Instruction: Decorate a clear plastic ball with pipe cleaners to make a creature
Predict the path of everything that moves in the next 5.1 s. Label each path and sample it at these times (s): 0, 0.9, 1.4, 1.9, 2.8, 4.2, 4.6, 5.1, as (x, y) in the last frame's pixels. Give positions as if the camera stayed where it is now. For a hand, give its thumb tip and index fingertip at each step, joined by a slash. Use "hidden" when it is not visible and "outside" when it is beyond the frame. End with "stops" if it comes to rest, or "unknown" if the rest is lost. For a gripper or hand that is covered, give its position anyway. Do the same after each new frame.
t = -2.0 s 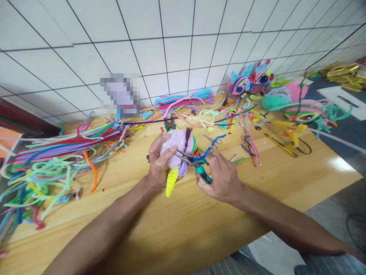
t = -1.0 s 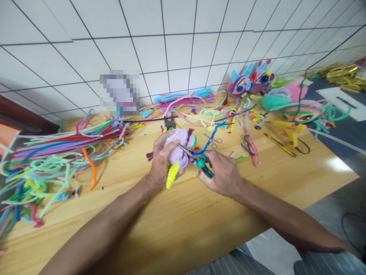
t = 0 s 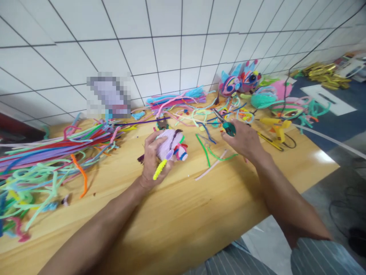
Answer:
lilac pipe cleaner ball creature: (169, 147) (173, 147) (174, 148) (175, 149) (174, 146) (158, 129) (154, 125) (165, 136)
green-handled needle-nose pliers: (226, 125) (236, 135) stops
yellow hot glue gun: (277, 126) (277, 126) (272, 124) (281, 119) (290, 124) (277, 129) (276, 134) (255, 157)
left hand: (176, 157)/(167, 138) (174, 153)/(169, 138) (175, 154)/(171, 138) (175, 155)/(171, 138) (174, 152)/(169, 137) (144, 121)/(157, 123) (141, 121)/(154, 118) (148, 125)/(161, 124)
right hand: (223, 133)/(225, 128) (263, 133)/(258, 130) (267, 129)/(278, 134) (272, 133)/(284, 133) (274, 129)/(279, 131) (270, 134)/(275, 127) (274, 145)/(281, 142) (179, 149)/(185, 132)

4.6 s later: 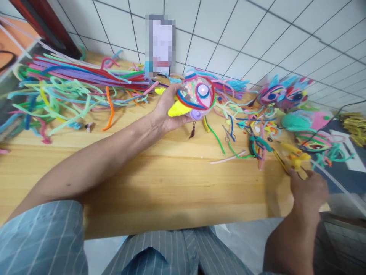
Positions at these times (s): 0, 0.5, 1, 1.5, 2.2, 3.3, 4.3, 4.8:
lilac pipe cleaner ball creature: (195, 95) (202, 109) (206, 116) (198, 117) hidden (195, 123) stops
yellow hot glue gun: (296, 157) (293, 161) (293, 161) (292, 159) (301, 153) (300, 154) (316, 158) (325, 160)
left hand: (186, 84)/(199, 87) (193, 91)/(204, 97) (200, 99)/(204, 107) (197, 103)/(189, 107) unknown
right hand: (286, 166)/(294, 166) (215, 126)/(227, 114) (206, 126)/(217, 117) (287, 164)/(288, 157) (297, 161)/(292, 165) (295, 161)/(291, 159) unknown

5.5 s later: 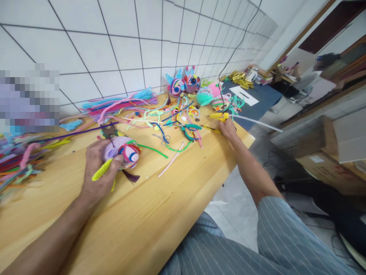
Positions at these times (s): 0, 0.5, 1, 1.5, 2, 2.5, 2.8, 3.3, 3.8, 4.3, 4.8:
green-handled needle-nose pliers: (188, 129) (188, 129) (188, 129) (188, 129) (188, 129) (188, 129) (188, 129) (188, 129) (187, 130) (213, 103) (187, 150)
left hand: (119, 158)/(111, 141) (120, 158)/(110, 142) (122, 156)/(113, 141) (128, 161)/(120, 144) (130, 164)/(121, 144) (132, 165)/(123, 145) (133, 168)/(124, 146) (130, 163)/(120, 145) (130, 161)/(121, 146) (130, 162)/(122, 145) (117, 156)/(113, 143)
right hand: (219, 121)/(222, 118) (221, 124)/(224, 121) (189, 134)/(192, 125) (183, 131)/(185, 125) (138, 153)/(134, 155) (140, 155)/(138, 156) (137, 154)/(137, 156) (173, 134)/(174, 135) (184, 138)/(188, 134) (212, 109)/(207, 114) (198, 158)/(183, 163)

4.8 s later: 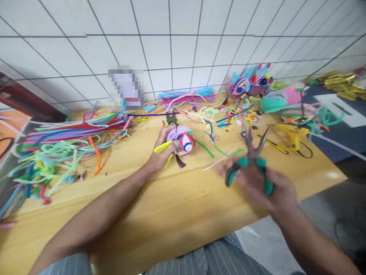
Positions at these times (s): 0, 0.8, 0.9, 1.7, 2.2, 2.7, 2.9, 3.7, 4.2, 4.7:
green-handled needle-nose pliers: (252, 159) (207, 143) (201, 145) (193, 146) (192, 145) (193, 144) (192, 144) (193, 146) stops
left hand: (178, 141)/(175, 129) (177, 145)/(172, 126) (178, 146)/(170, 126) (183, 151)/(171, 130) (184, 150)/(172, 130) (187, 153)/(173, 130) (186, 151)/(173, 130) stops
right hand: (267, 174)/(241, 171) (208, 151)/(211, 150) (205, 150)/(207, 147) (198, 154)/(200, 143) (196, 153)/(196, 138) (195, 152)/(196, 138) (195, 152)/(197, 138) (196, 152)/(195, 141) (199, 151)/(196, 143) (199, 151)/(196, 145)

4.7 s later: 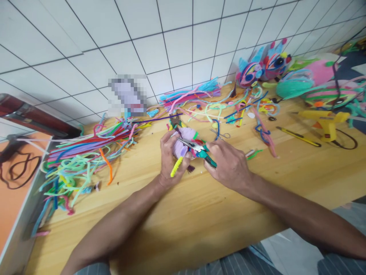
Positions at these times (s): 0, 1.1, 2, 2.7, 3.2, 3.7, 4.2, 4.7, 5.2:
green-handled needle-nose pliers: (200, 151) (202, 151) (216, 138) (236, 132) stops
yellow hot glue gun: (325, 121) (325, 121) (325, 121) (325, 121) (327, 115) (228, 131) (223, 138) (222, 148) (223, 148)
left hand: (190, 155)/(180, 135) (192, 158)/(179, 136) (189, 153)/(179, 134) (183, 147)/(177, 133) (184, 149)/(181, 133) (186, 151)/(182, 134) (191, 155)/(187, 134) stops
right hand: (207, 154)/(202, 148) (206, 156)/(204, 143) (217, 145)/(217, 131) (278, 125)/(280, 124) (306, 117)/(323, 126) (223, 144)/(230, 145) (221, 148)/(230, 152) (226, 153)/(219, 151) (226, 152)/(219, 152)

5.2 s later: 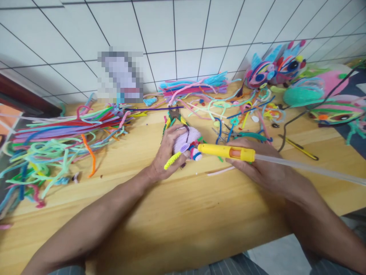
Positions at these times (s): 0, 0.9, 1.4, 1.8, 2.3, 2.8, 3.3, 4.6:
yellow hot glue gun: (229, 153) (229, 151) (225, 155) (225, 154) (227, 152) (227, 152) (228, 151) (313, 124)
right hand: (228, 156)/(220, 155) (227, 156)/(223, 155) (225, 159)/(217, 154) (226, 158)/(219, 154) (226, 156)/(222, 155) (226, 156)/(222, 156) (226, 155)/(224, 155) (299, 126)/(299, 128)

